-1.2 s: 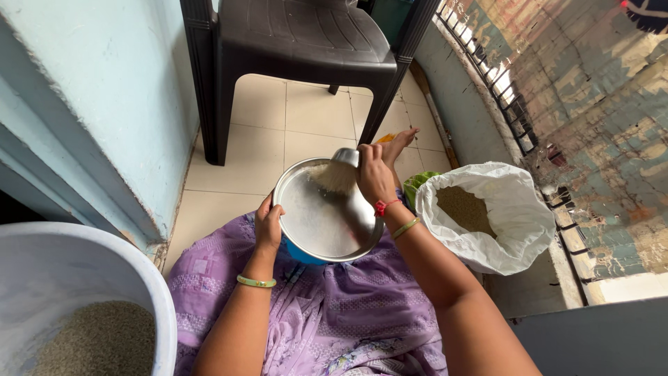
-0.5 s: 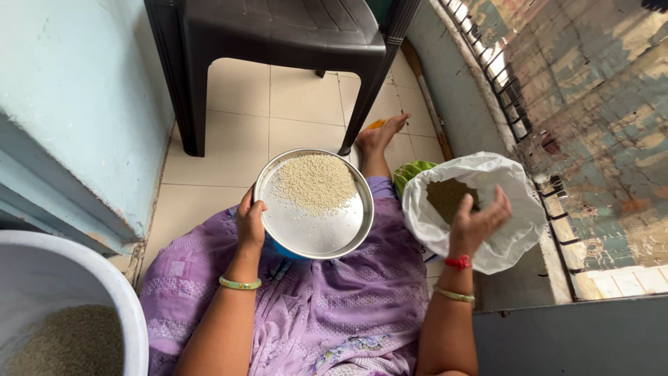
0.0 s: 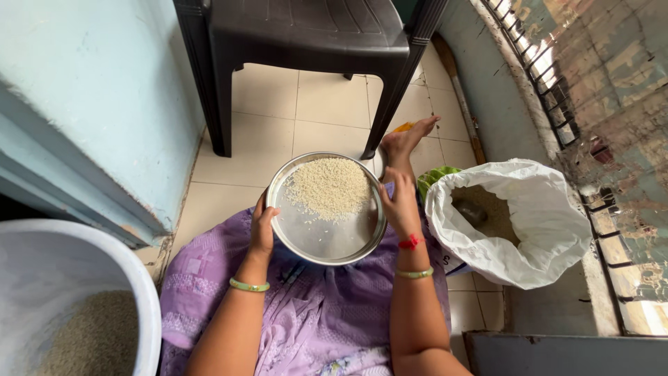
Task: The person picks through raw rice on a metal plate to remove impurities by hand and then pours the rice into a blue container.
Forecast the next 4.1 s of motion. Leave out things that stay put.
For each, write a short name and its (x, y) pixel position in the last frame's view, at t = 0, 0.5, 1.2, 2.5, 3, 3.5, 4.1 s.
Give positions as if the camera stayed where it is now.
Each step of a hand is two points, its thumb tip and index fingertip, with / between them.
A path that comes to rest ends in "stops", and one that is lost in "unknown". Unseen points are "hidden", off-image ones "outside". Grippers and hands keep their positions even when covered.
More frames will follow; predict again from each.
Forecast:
round metal plate: (327, 208) (319, 212) (324, 214) (330, 217) (329, 217) (330, 211) (321, 195)
left hand: (275, 210)/(276, 186) (265, 206)/(273, 187) (276, 210)/(280, 189) (280, 216)/(281, 191) (279, 216)/(281, 191) (277, 210)/(280, 185) (270, 193)/(271, 176)
right hand: (379, 187)/(386, 172) (377, 192)/(372, 189) (382, 194)/(377, 192) (377, 194)/(372, 196) (377, 193)/(371, 195) (376, 184)/(368, 187) (391, 185)/(363, 187)

